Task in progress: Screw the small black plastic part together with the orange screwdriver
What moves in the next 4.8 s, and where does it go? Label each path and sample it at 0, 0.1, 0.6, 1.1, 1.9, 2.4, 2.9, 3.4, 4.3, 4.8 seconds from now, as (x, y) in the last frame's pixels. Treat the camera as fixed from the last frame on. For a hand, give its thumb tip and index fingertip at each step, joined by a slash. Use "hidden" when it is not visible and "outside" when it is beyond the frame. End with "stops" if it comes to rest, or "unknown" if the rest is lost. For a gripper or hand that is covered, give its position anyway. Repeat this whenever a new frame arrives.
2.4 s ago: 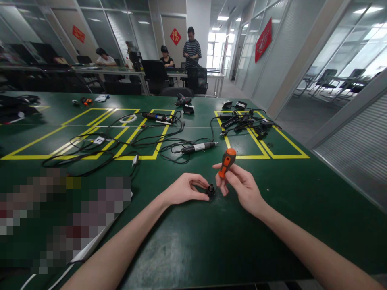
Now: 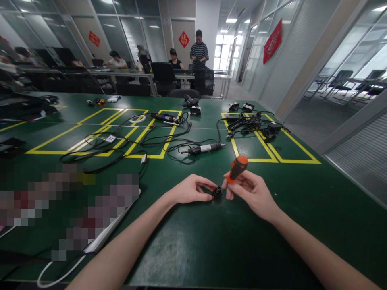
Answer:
orange and black screwdriver: (235, 173) (239, 181) (234, 173) (234, 172) (234, 173) (238, 178) (237, 175) stops

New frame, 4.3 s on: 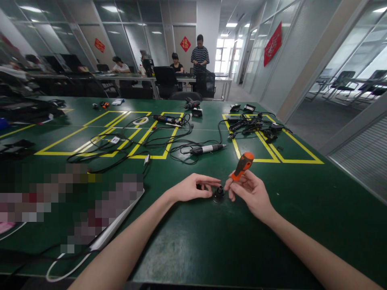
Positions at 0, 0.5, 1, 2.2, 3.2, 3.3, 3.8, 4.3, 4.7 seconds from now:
left hand: (216, 198)/(222, 185) (220, 201)/(220, 191) (219, 201)/(220, 191) (218, 205)/(224, 190) (220, 207)/(224, 189) (219, 207)/(223, 190) (221, 211)/(221, 192) (221, 203)/(221, 191) (223, 202)/(221, 192)

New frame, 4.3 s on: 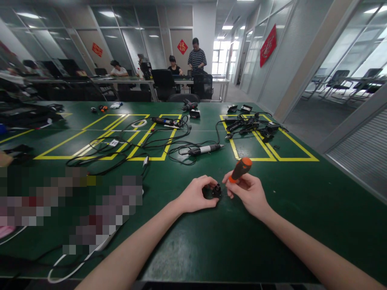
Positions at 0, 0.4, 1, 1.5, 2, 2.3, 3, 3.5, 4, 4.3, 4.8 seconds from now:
orange and black screwdriver: (238, 173) (238, 171) (234, 173) (231, 173) (230, 174) (234, 174) (232, 168) (235, 171) stops
left hand: (219, 202)/(219, 190) (221, 200)/(219, 191) (222, 202)/(219, 189) (223, 205)/(223, 183) (216, 201)/(219, 186) (217, 201)/(220, 186) (223, 207)/(222, 184) (224, 208)/(213, 194) (223, 206)/(212, 195) stops

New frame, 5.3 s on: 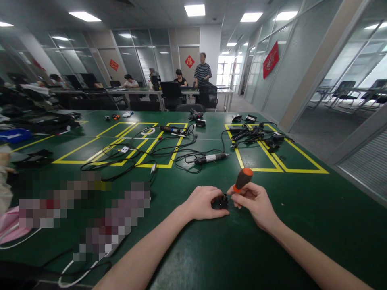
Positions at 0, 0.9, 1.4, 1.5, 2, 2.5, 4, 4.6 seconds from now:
right hand: (230, 196)/(232, 193) (232, 195)/(232, 190) (232, 194)/(231, 190) (232, 194)/(232, 194) (232, 193)/(233, 192) (232, 194)/(233, 194) (235, 190)/(233, 186) (233, 191)/(234, 191)

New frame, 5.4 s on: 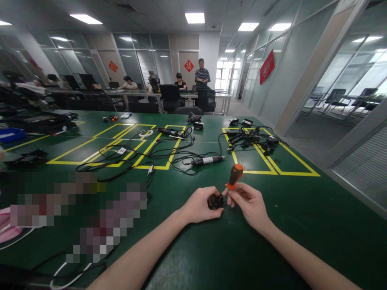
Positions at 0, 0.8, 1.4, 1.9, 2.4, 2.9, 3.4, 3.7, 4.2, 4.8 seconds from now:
left hand: (222, 211)/(219, 203) (227, 216)/(224, 198) (224, 212)/(223, 194) (220, 211)/(223, 195) (220, 211)/(221, 198) stops

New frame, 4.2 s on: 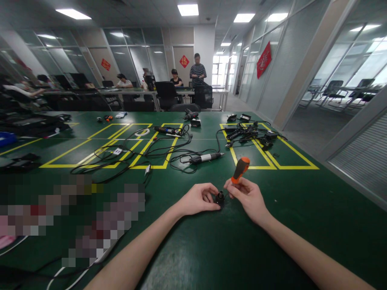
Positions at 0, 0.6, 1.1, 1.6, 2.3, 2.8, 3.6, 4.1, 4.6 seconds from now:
left hand: (222, 211)/(220, 197) (223, 212)/(220, 197) (223, 212)/(220, 197) (222, 211)/(220, 197) (223, 211)/(220, 198) (222, 210)/(220, 197) (214, 202)/(221, 192) (214, 184)/(220, 194) (221, 192)/(220, 197)

